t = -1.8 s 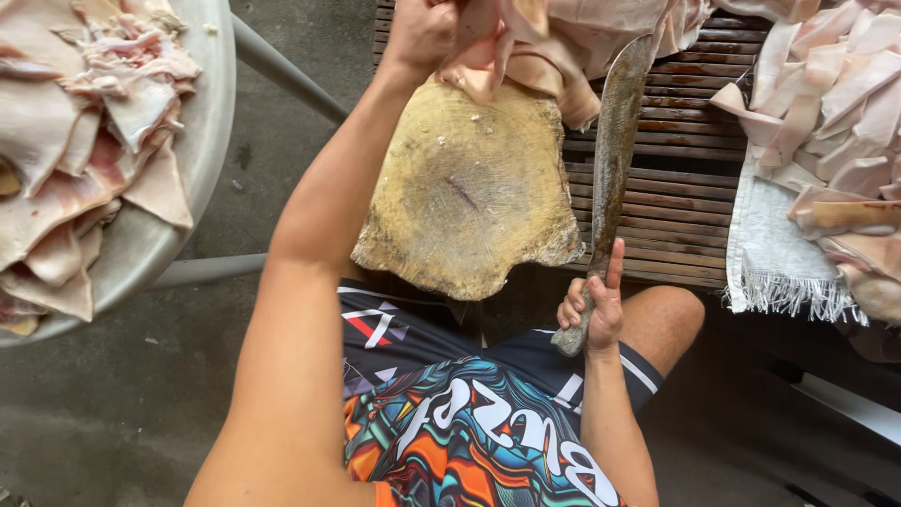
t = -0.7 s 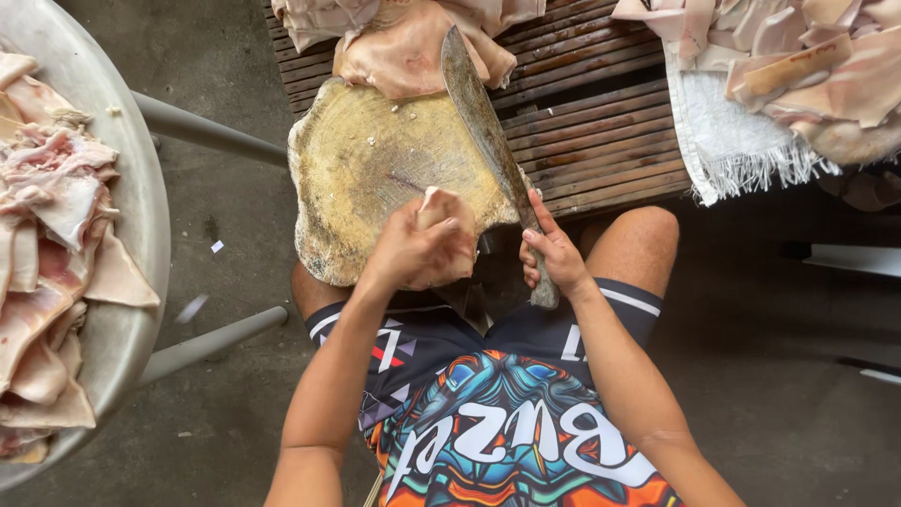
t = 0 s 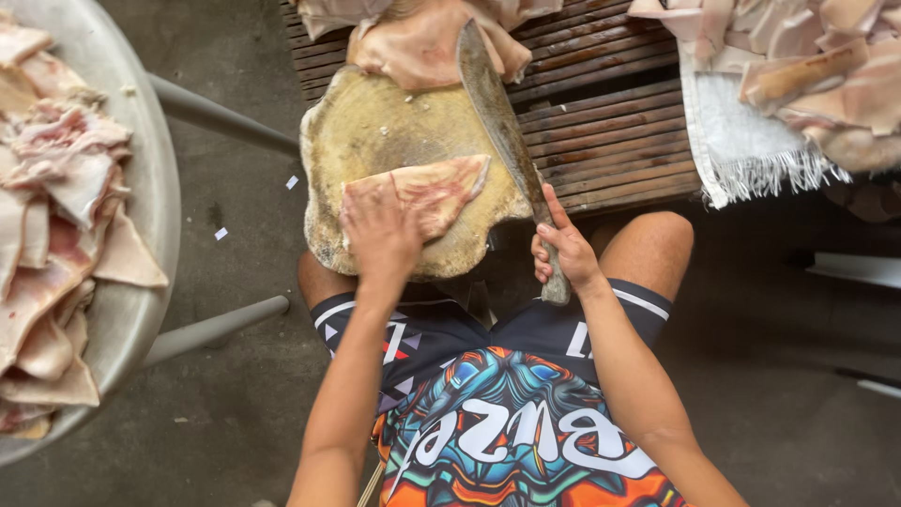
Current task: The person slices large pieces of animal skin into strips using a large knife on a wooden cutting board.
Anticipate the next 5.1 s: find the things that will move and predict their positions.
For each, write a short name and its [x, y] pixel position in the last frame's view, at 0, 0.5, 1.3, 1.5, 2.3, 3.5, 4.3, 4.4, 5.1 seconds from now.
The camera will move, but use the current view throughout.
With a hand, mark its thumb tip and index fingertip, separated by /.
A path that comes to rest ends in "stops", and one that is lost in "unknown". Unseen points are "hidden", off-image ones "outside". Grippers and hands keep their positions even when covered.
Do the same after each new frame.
large machete-style knife: [512, 152] [509, 146] [508, 143] [511, 143] [507, 143] [517, 145] [511, 169] [513, 167] [483, 198]
red-marked piece of pig skin: [420, 200] [404, 205] [407, 202] [407, 202] [403, 201] [406, 200] [385, 213] [380, 208] [418, 184]
left hand: [415, 212]/[374, 185] [473, 213]/[452, 176] [401, 278]/[364, 256] [399, 280]/[371, 261] [465, 184]/[445, 148] [406, 232]/[398, 214] [434, 232]/[425, 229] [426, 227]/[423, 226] [449, 177]/[448, 177]
right hand: [543, 231]/[546, 190] [541, 229]/[545, 186] [543, 227]/[546, 185] [543, 227]/[547, 185] [541, 223]/[545, 182] [545, 228]/[550, 187] [522, 247]/[528, 204] [522, 247]/[529, 203] [509, 292]/[511, 249]

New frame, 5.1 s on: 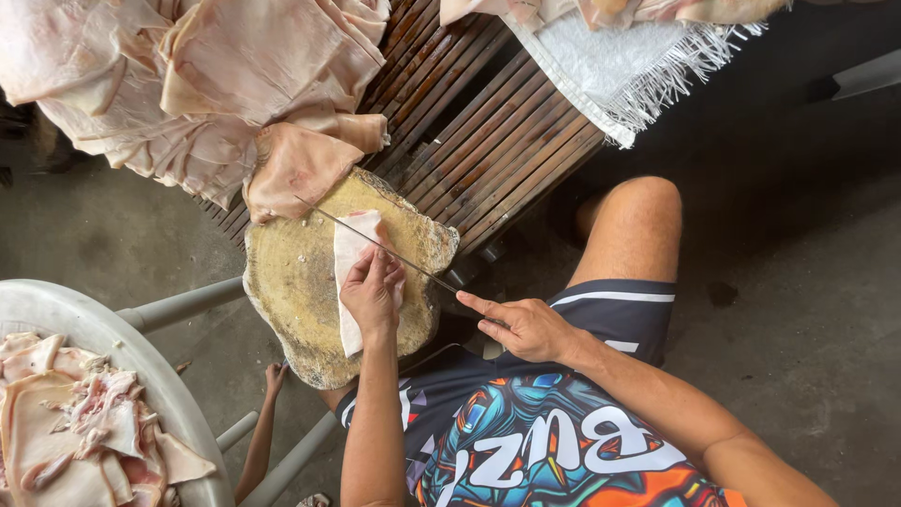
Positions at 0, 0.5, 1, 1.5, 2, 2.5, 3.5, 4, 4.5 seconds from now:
large machete-style knife: [408, 263] [413, 267] [413, 268] [378, 256] [420, 285] [398, 278] [421, 210] [414, 204] [417, 204]
red-marked piece of pig skin: [360, 275] [359, 275] [359, 277] [360, 274] [360, 275] [361, 275] [382, 276] [364, 270] [372, 275]
left hand: [379, 253]/[381, 251] [386, 253]/[385, 255] [384, 253]/[382, 247] [381, 262]/[383, 263] [372, 265]/[375, 267] [355, 269]/[359, 270] [340, 346]/[317, 343] [417, 258]/[363, 245] [331, 257]/[342, 245]
right hand: [483, 329]/[461, 291] [481, 331]/[461, 292] [478, 330]/[455, 292] [446, 315]/[423, 279] [496, 353]/[473, 310] [474, 341]/[450, 299] [483, 270]/[467, 229] [479, 264]/[463, 223] [484, 257]/[467, 218]

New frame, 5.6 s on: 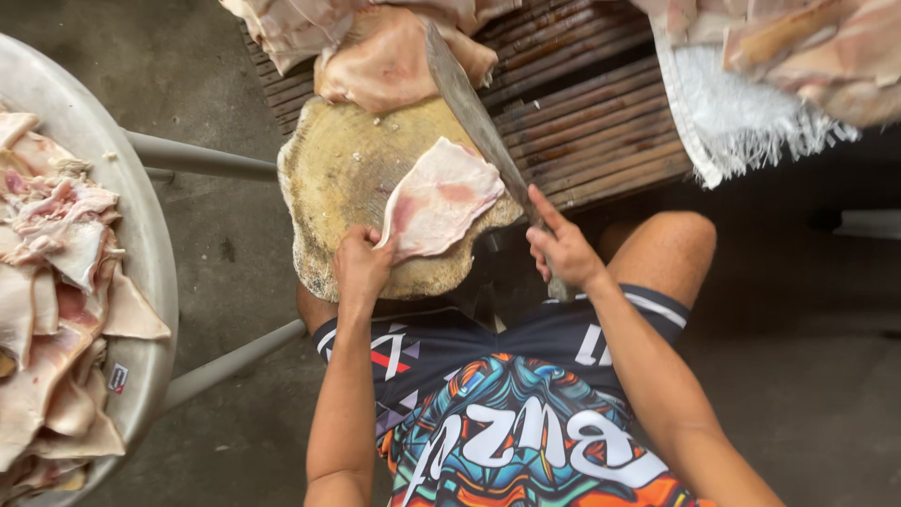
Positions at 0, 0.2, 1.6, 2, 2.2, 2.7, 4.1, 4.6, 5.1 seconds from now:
large machete-style knife: [493, 148] [452, 170] [427, 186] [423, 198] [418, 185] [399, 208] [447, 178] [404, 208] [411, 162]
red-marked piece of pig skin: [438, 200] [400, 209] [389, 201] [388, 202] [384, 195] [391, 199] [366, 236] [419, 226] [409, 209]
left hand: [394, 241]/[375, 247] [332, 232]/[313, 218] [329, 225]/[321, 211] [328, 229]/[322, 215] [325, 229]/[318, 216] [332, 226]/[323, 213] [325, 207]/[321, 182] [394, 230]/[382, 230] [385, 232]/[384, 229]
right hand: [531, 234]/[530, 188] [513, 267]/[507, 224] [495, 281]/[483, 234] [478, 282]/[466, 242] [477, 280]/[468, 239] [450, 287]/[435, 243] [488, 260]/[485, 217] [465, 291]/[454, 252] [489, 322]/[485, 291]

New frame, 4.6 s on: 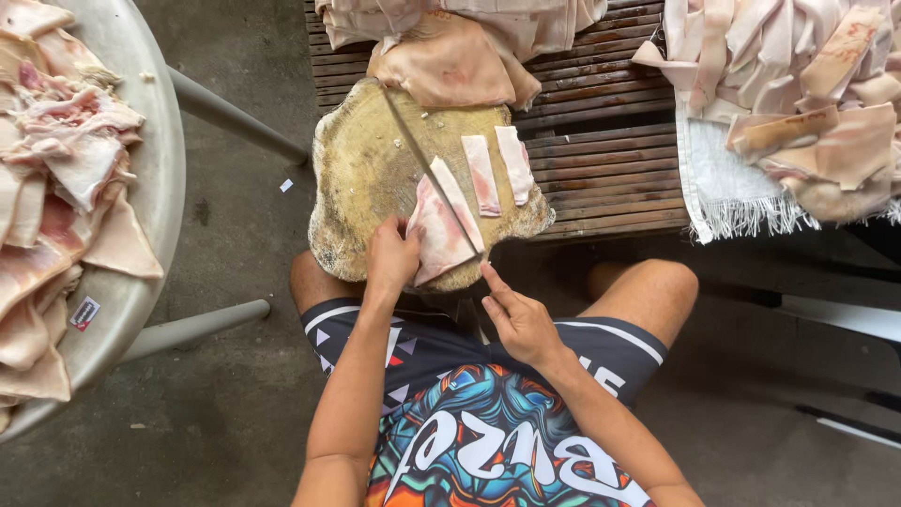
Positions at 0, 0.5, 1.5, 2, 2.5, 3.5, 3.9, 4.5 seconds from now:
large machete-style knife: [448, 201] [493, 154] [447, 188] [498, 176] [453, 202] [419, 218] [439, 220] [547, 144]
red-marked piece of pig skin: [443, 225] [439, 206] [437, 215] [437, 211] [442, 223] [432, 220] [431, 229] [486, 200]
left hand: [421, 222]/[407, 220] [414, 222]/[410, 219] [409, 223]/[409, 221] [410, 225]/[409, 224] [410, 224]/[409, 220] [386, 233]/[391, 231] [427, 220]/[416, 215] [475, 195]/[488, 171]
right hand: [487, 294]/[486, 253] [526, 322]/[543, 287] [489, 287]/[486, 251] [520, 325]/[538, 291] [494, 285]/[492, 244] [465, 303]/[455, 265] [476, 294]/[472, 252] [557, 256]/[575, 215]

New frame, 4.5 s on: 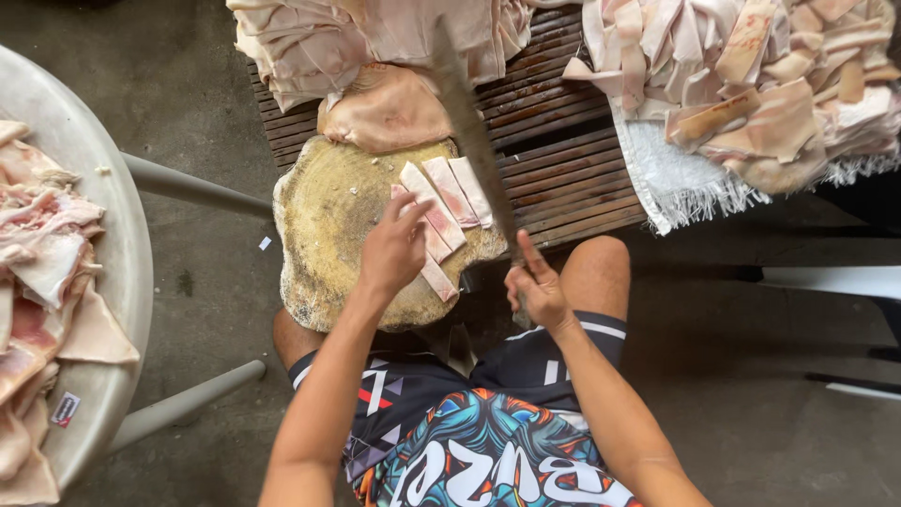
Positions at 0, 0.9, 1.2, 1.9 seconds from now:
large machete-style knife: [484, 169] [478, 177] [466, 186] [467, 177]
red-marked piece of pig skin: [434, 232] [407, 249] [411, 245] [393, 280]
left hand: [422, 229]/[432, 203] [398, 299]/[422, 219] [395, 249]/[404, 221] [373, 284]/[385, 256]
right hand: [514, 273]/[523, 231] [506, 266]/[511, 223] [497, 271]/[498, 230] [500, 268]/[502, 226]

